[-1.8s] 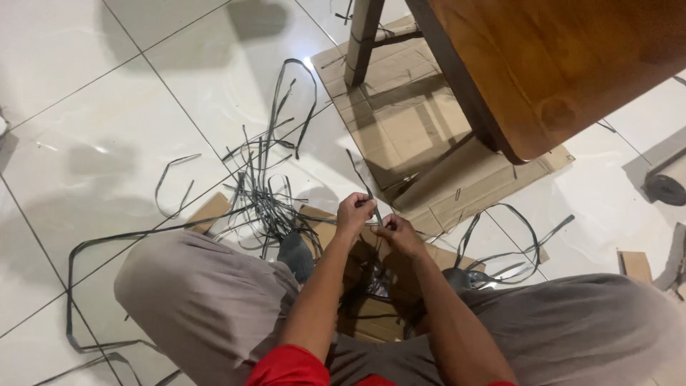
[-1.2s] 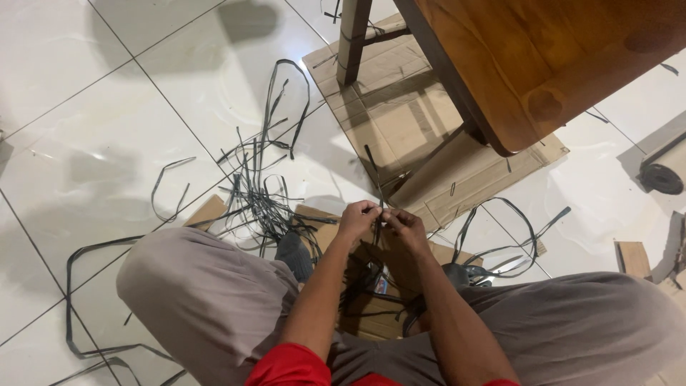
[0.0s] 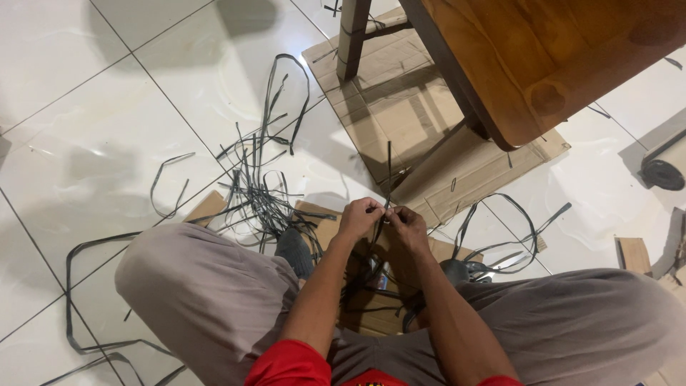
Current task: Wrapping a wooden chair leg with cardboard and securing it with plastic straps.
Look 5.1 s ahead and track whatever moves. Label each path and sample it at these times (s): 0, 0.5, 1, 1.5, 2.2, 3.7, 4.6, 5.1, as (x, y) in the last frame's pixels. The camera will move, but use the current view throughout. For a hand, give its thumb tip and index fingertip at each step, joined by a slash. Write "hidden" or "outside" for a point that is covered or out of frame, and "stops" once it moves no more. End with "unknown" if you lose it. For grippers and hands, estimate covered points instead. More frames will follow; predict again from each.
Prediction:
black plastic strap: (387, 209) (388, 211) (413, 214) (470, 230) (512, 164) (463, 151) (428, 146) (429, 147)
black plastic strap: hidden hidden (349, 197) (333, 207) (366, 194) stops
left hand: (382, 212)/(381, 210) (382, 213)/(383, 214) (342, 198)/(343, 197) (324, 208)/(324, 211) (429, 189)/(413, 159) (464, 135)/(459, 130) (443, 134)/(446, 127) (440, 139)/(442, 139)
right hand: (387, 212)/(387, 215) (388, 216)/(391, 215) (428, 213)/(423, 218) (502, 227)/(499, 229) (509, 168)/(506, 174) (444, 149)/(461, 125) (453, 153)/(473, 122) (453, 154)/(473, 122)

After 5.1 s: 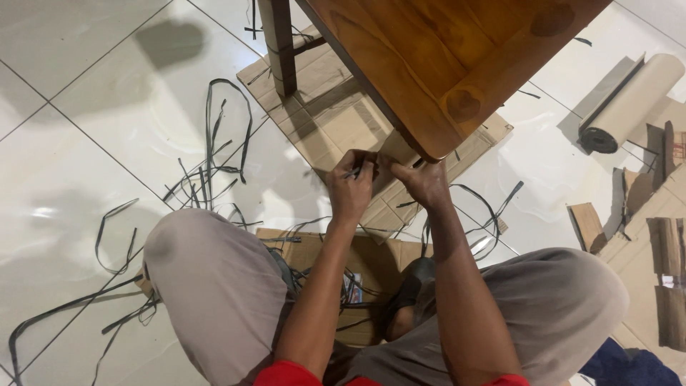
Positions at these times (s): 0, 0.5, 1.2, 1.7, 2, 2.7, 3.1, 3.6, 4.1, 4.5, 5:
black plastic strap: (367, 168) (369, 170) (398, 175) (395, 180) (396, 179) (396, 172) (397, 177) (402, 185) (403, 179) (398, 176) (391, 170)
left hand: (374, 160)/(376, 160) (379, 161)/(386, 166) (399, 175)/(399, 179) (400, 181)/(396, 185) (399, 184)/(395, 185) (395, 195)/(390, 184) (391, 185)/(397, 185) (403, 187)/(401, 185) (407, 188)/(400, 185) (393, 189)/(394, 188) (392, 177)/(383, 177)
right hand: (393, 169)/(406, 135) (384, 165)/(406, 140) (406, 184)/(400, 184) (382, 210)/(378, 215) (418, 199)/(408, 200) (395, 177)/(398, 182) (401, 198)/(398, 197) (412, 217)/(407, 209) (403, 193)/(405, 189) (404, 192)/(407, 184) (395, 188)/(396, 187)

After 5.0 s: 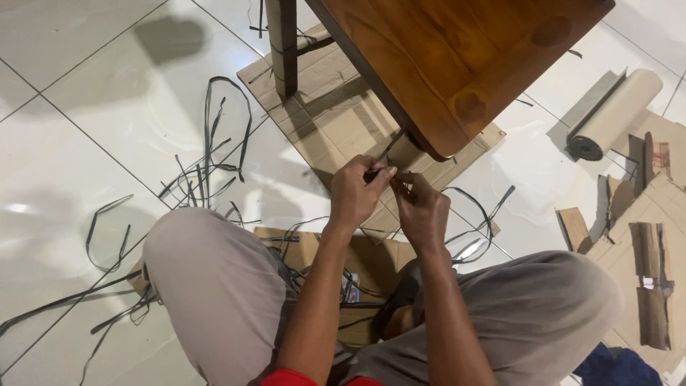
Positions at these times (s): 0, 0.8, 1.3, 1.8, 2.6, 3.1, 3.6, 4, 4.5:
black plastic strap: (390, 165) (389, 162) (389, 170) (398, 166) (403, 166) stops
left hand: (391, 171)/(382, 172) (393, 169)/(395, 172) (386, 180)/(388, 179) (372, 157)/(374, 167) (373, 138)/(371, 154) (372, 141)/(375, 158) (360, 140)/(368, 157) (366, 142)/(374, 158) (392, 158)/(400, 174)
right hand: (393, 182)/(395, 181) (395, 179)/(393, 182) (400, 178)/(396, 181) (429, 162)/(431, 159) (452, 150)/(451, 164) (440, 129)/(438, 130) (432, 151)/(440, 150) (414, 171)/(411, 174) (403, 179)/(403, 168)

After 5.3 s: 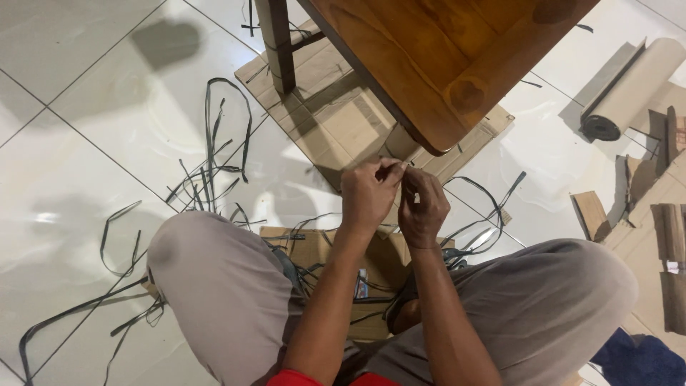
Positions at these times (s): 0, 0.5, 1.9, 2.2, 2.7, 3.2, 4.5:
left hand: (403, 167)/(398, 170) (403, 164)/(397, 165) (399, 164)/(397, 164) (398, 164)/(398, 163) (397, 162)/(395, 162) (392, 163)/(394, 162) (385, 154)/(387, 152)
right hand: (406, 175)/(402, 170) (410, 169)/(408, 167) (408, 169)/(408, 166) (406, 167)/(406, 164) (404, 169)/(401, 162) (407, 164)/(401, 166) (416, 165)/(414, 168)

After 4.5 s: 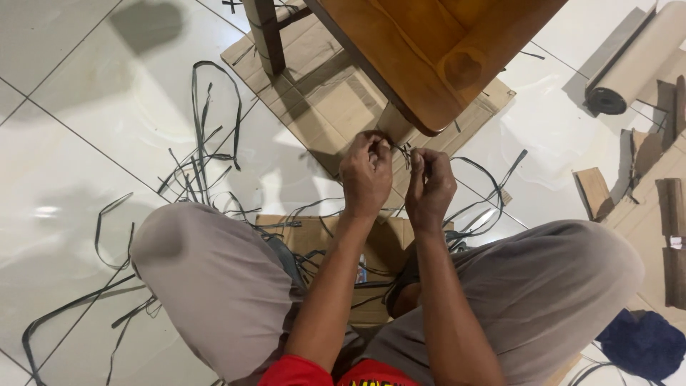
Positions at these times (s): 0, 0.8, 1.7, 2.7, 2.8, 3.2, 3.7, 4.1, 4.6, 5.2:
black plastic strap: (326, 198) (326, 198) (322, 201) (346, 163) (358, 156) (376, 147) (371, 142) (361, 139) (349, 162) (371, 182)
left hand: (384, 142)/(385, 140) (396, 142)/(392, 143) (315, 192)/(315, 191) (356, 165)/(348, 151) (374, 168)/(360, 135) (396, 160)/(382, 132) (366, 127)/(374, 121) (365, 138)/(365, 136) (349, 163)/(345, 166) (376, 183)/(370, 183)
right hand: (417, 153)/(414, 156) (409, 169)/(401, 173) (344, 240)/(344, 241) (445, 189)/(441, 194) (452, 175)/(451, 178) (399, 151)/(398, 147) (373, 162)/(389, 136) (371, 151)/(387, 136) (375, 162)/(402, 154) (375, 191)/(372, 193)

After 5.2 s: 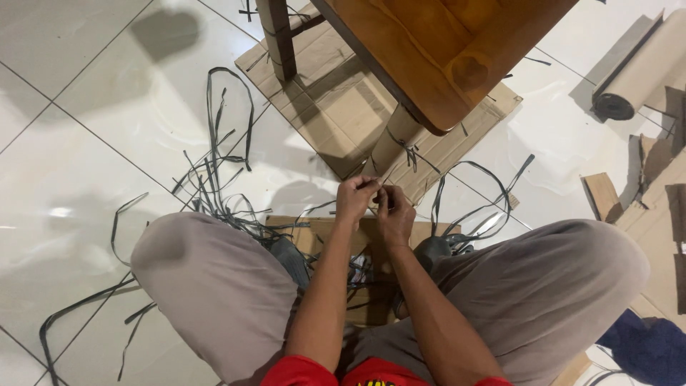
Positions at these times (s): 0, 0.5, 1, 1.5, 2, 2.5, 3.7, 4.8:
left hand: (383, 183)/(377, 183) (380, 186)/(377, 183) (374, 197)/(375, 183) (373, 183)/(374, 181) (381, 181)/(377, 185) (380, 181)/(376, 184) (373, 168)/(373, 170) (373, 181)/(376, 177)
right hand: (382, 190)/(379, 192) (391, 195)/(386, 190) (378, 176)/(382, 180) (383, 190)/(385, 190) (384, 199)/(385, 198) (383, 188)/(385, 186) (378, 178)/(379, 179) (381, 182)/(379, 181)

